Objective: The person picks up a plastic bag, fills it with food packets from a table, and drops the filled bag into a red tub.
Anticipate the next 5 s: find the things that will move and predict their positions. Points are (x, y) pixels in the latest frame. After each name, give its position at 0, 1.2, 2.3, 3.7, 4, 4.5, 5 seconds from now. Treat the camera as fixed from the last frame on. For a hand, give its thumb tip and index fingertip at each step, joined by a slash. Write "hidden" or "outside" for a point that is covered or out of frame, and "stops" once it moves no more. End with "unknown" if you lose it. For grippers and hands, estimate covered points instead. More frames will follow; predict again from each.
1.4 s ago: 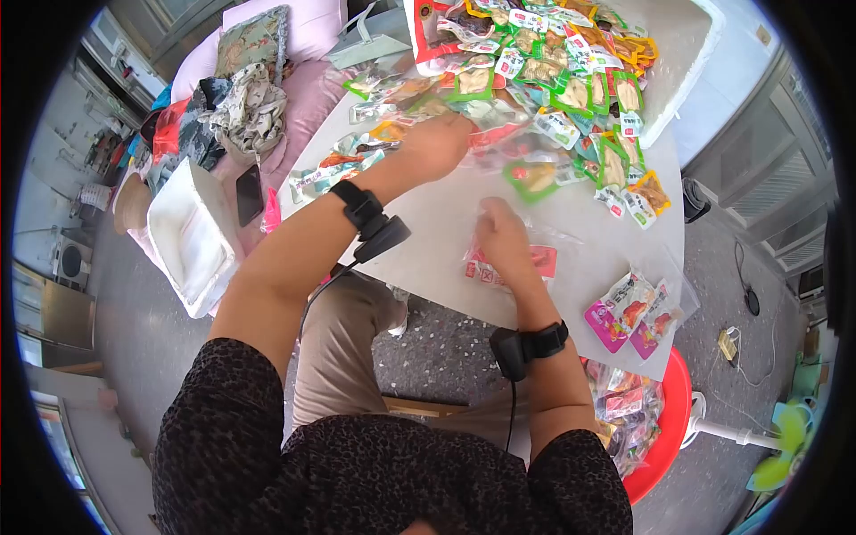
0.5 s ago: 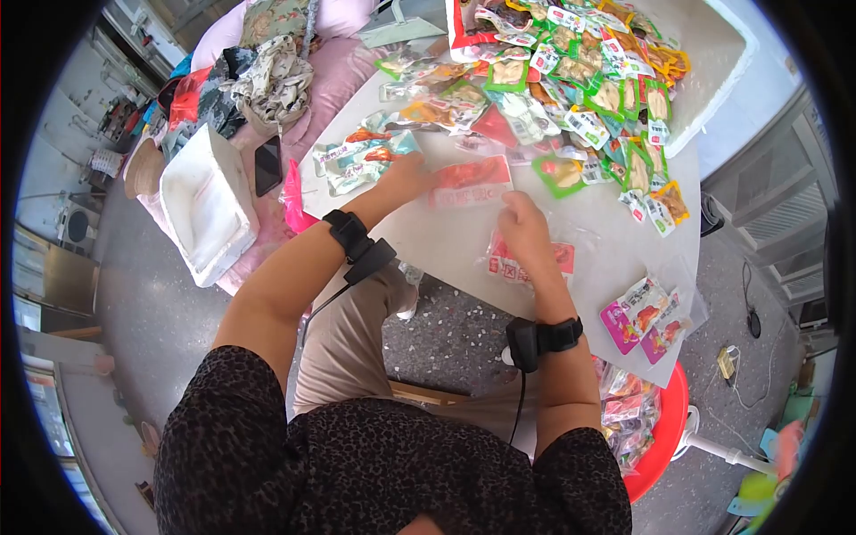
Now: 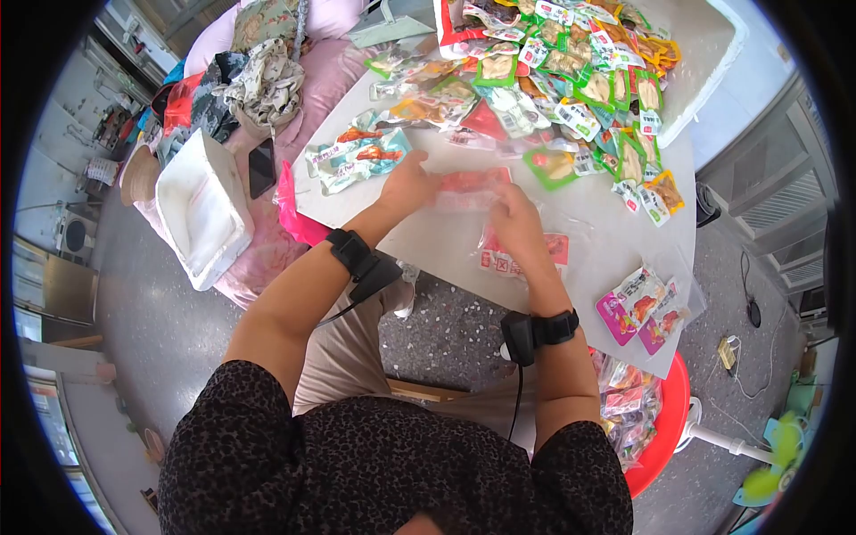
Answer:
red and white snack packet: (472, 189) (439, 211) (528, 240) hidden hidden hidden hidden
red and white snack packet: (483, 122) (483, 122) (483, 122) (420, 175) (412, 213) (422, 233) (407, 238)
left hand: (441, 178)/(428, 163) (410, 206)/(397, 205) (475, 222)/(478, 212) (387, 157)/(394, 154) (379, 198)/(385, 196) (446, 223)/(451, 189) (398, 197)/(396, 191)
right hand: (497, 205)/(498, 188) (492, 208)/(493, 190) (488, 212)/(486, 193) (486, 214)/(485, 197) stops

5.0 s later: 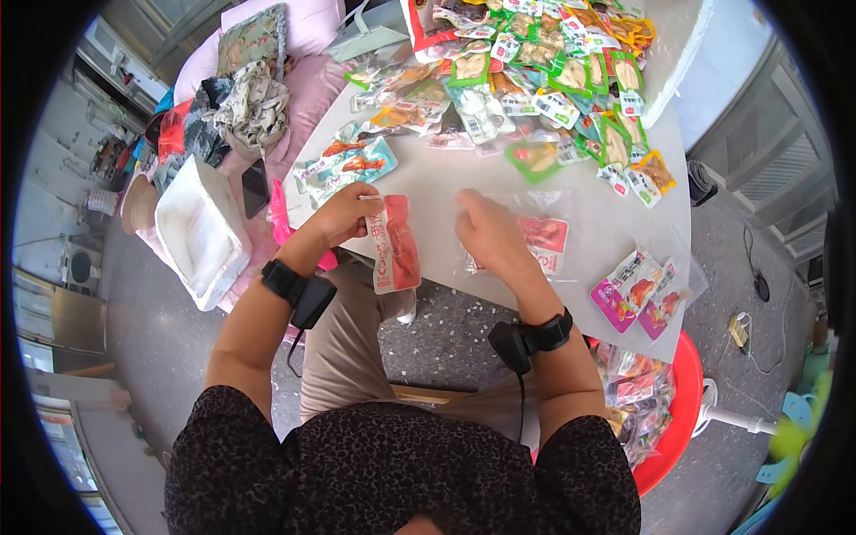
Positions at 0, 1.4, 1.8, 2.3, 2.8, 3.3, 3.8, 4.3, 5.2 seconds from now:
clear plastic bag with red packets: (524, 238) (525, 240) (521, 241) (518, 240) (502, 204) (494, 216) (479, 226) (465, 220) (441, 232)
red and white snack packet: (393, 243) (431, 225) (435, 238) (498, 235) hidden hidden hidden hidden hidden
left hand: (381, 204)/(379, 199) (390, 239)/(381, 236) (399, 255)/(391, 254) (443, 245)/(440, 232) (468, 214)/(471, 210) (439, 225)/(437, 217) (413, 223)/(414, 214) (428, 223)/(403, 206) (418, 223)/(429, 192)
right hand: (464, 214)/(463, 198) (460, 223)/(464, 217) (451, 227)/(451, 220) (445, 230)/(446, 224) (453, 221)/(457, 218) (459, 213)/(452, 195) (475, 214)/(474, 201) (475, 210)/(467, 199) (479, 231)/(495, 186)

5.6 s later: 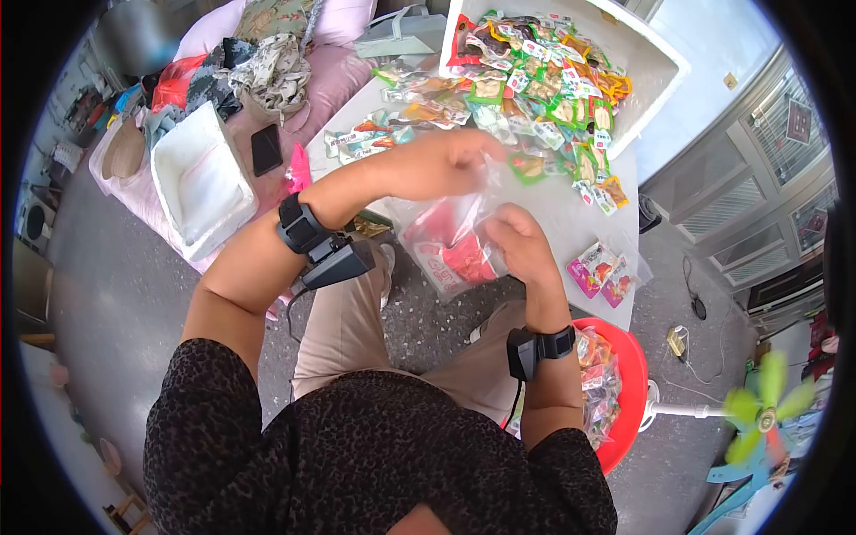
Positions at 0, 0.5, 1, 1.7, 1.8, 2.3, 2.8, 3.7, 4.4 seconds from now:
clear plastic bag with red packets: (455, 238) (429, 277) (418, 303) (416, 302) (416, 301) (417, 304) (415, 311) (420, 308) (433, 329)
left hand: (479, 184)/(496, 164) (409, 274)/(425, 258) (403, 269)/(409, 273) (397, 276)/(388, 285) (397, 278)/(388, 289) (398, 290)/(405, 285) (395, 304)/(406, 284) (411, 307)/(424, 283) (415, 331)/(428, 315)
right hand: (487, 225)/(482, 224) (470, 249)/(458, 247) (472, 268)/(439, 260) (446, 294)/(445, 293) (449, 293)/(450, 296) (452, 288)/(452, 291) (459, 287)/(453, 281) (473, 278)/(467, 277) (447, 344)/(452, 308)

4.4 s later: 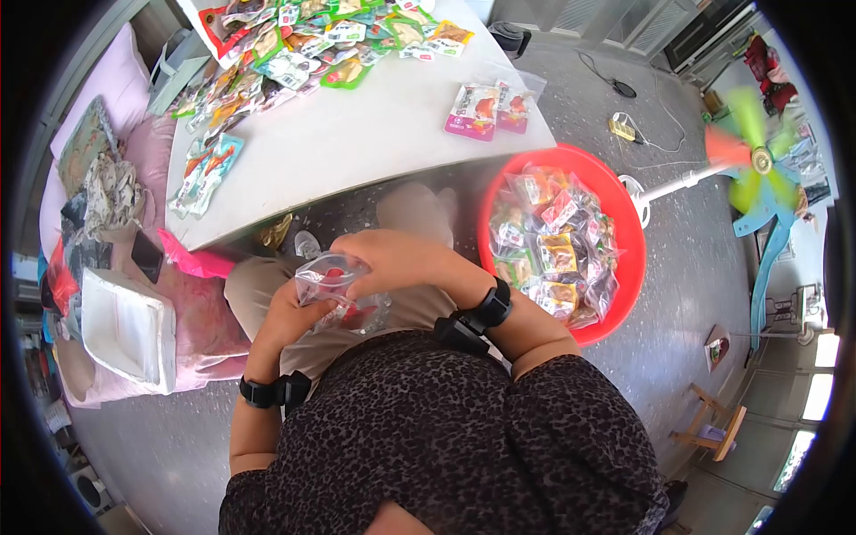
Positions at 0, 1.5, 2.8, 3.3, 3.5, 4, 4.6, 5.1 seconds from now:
clear plastic bag with red packets: (341, 290) (576, 216) hidden hidden hidden hidden hidden hidden
left hand: (332, 302)/(333, 279) (311, 274)/(308, 267) (307, 276)/(307, 267) (293, 280)/(293, 268) (260, 279)/(260, 269) (136, 321)/(126, 318) (142, 338)/(142, 339) (149, 344)/(150, 344)
right hand: (354, 298)/(338, 260) (577, 215)/(578, 220) (446, 238)/(450, 239) (434, 244)/(439, 239) (435, 261)/(443, 261) (436, 260)/(443, 252) (426, 232)/(435, 215) (427, 235)/(434, 224)

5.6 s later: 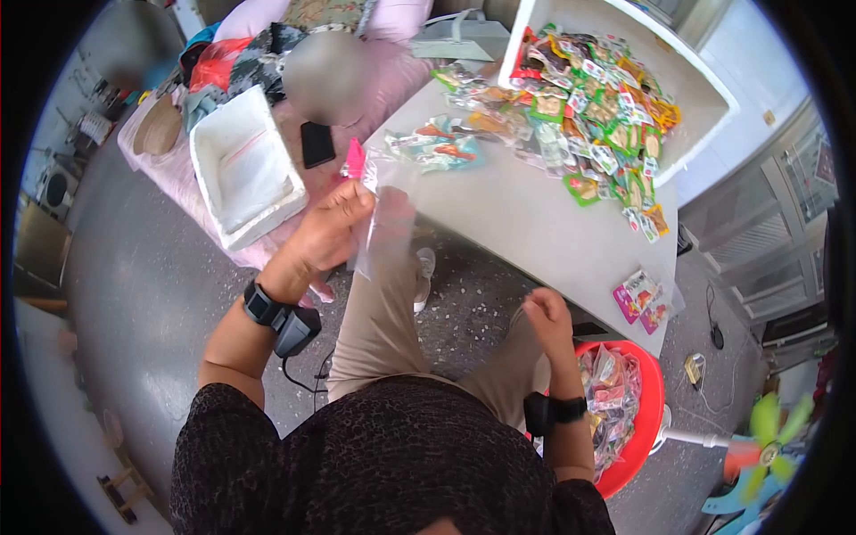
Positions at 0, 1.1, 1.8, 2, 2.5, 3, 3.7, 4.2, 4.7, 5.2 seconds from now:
clear zip plastic bag: (384, 214) (547, 221) (531, 210) (545, 214) (608, 183) (603, 215) (601, 222) (586, 217) (572, 229) (570, 228)
light blue snack packet: (552, 144) (552, 144) (552, 144) (552, 144) (552, 144) (552, 144) (559, 136) (528, 167) (522, 209) (540, 224)
left hand: (363, 198)/(375, 204) (474, 188)/(471, 181) (545, 216)/(540, 206) (551, 217)/(547, 212) (593, 219)/(597, 213) (562, 187)/(564, 169) (561, 145)/(560, 131) (496, 155)/(498, 150) (493, 195)/(495, 188) (523, 220)/(522, 215)
right hand: (529, 305)/(532, 295) (560, 204)/(558, 204) (550, 202)/(545, 202) (555, 206)/(552, 209) (607, 217)/(610, 218) (600, 208)/(601, 209) (594, 207)/(594, 204) (578, 206)/(577, 206) (562, 210)/(561, 209) (554, 210)/(553, 203)

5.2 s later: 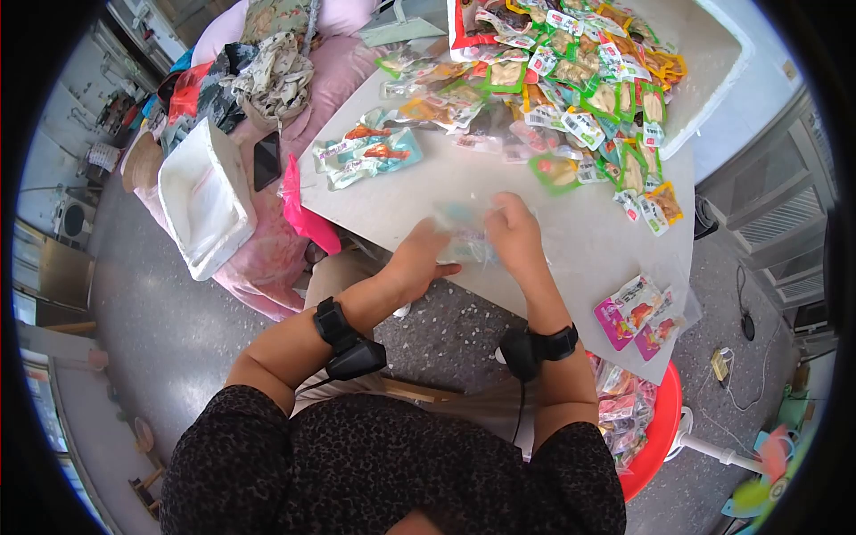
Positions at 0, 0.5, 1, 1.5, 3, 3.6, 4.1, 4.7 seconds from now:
clear zip plastic bag: (519, 234) (539, 239) (533, 236) (533, 236) (538, 239) (532, 225) (537, 218) (529, 219)
light blue snack packet: (479, 231) (539, 240) (536, 236) (535, 236) (550, 239) hidden hidden hidden
light blue snack packet: (374, 158) (374, 158) (373, 157) (374, 158) (470, 241) (533, 232) hidden hidden
left hand: (447, 231)/(453, 223) (478, 246)/(471, 239) (349, 180)/(334, 162) (340, 179)/(323, 162) (423, 238)/(425, 230) (479, 240)/(484, 241) (473, 219)/(461, 211) (342, 155)/(324, 142)
right hand: (493, 213)/(493, 203) (488, 214)/(489, 200) (493, 212)/(496, 200) (494, 211)/(496, 201) (482, 221)/(481, 209) (478, 224)/(475, 213) (479, 219)/(478, 207) (481, 217)/(481, 206)

